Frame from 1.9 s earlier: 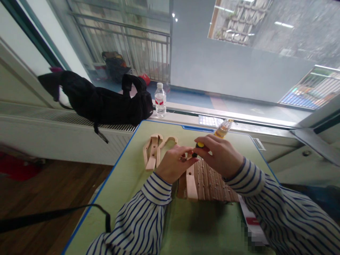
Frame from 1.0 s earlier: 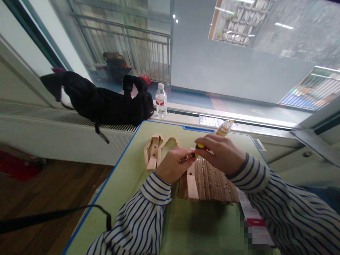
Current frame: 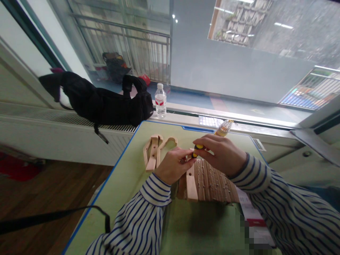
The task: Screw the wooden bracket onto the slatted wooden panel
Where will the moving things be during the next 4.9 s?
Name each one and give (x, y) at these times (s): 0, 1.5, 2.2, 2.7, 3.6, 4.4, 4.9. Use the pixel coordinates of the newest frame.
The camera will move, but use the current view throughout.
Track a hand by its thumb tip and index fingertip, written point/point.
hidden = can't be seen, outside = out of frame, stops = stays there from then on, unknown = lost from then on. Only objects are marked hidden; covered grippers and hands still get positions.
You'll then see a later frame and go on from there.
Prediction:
left hand: (195, 160)/(197, 155) (194, 160)/(194, 161) (195, 160)/(197, 156) (196, 160)/(200, 157) (195, 160)/(196, 155) stops

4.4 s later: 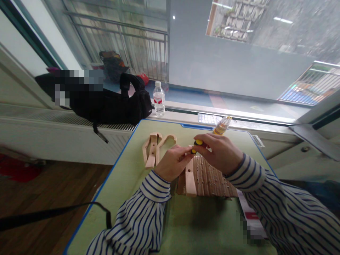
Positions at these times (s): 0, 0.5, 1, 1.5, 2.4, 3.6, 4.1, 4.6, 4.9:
left hand: (193, 156)/(196, 152) (192, 158)/(194, 151) (192, 157)/(194, 156) (194, 158)/(193, 153) (192, 157)/(194, 157) (193, 158)/(194, 158) (194, 159)/(193, 153) (192, 159)/(193, 154) (192, 158)/(194, 157)
right hand: (196, 148)/(194, 141) (197, 150)/(189, 141) (195, 148)/(191, 143) (194, 148)/(190, 142) (194, 148)/(192, 141) (193, 148)/(191, 143) stops

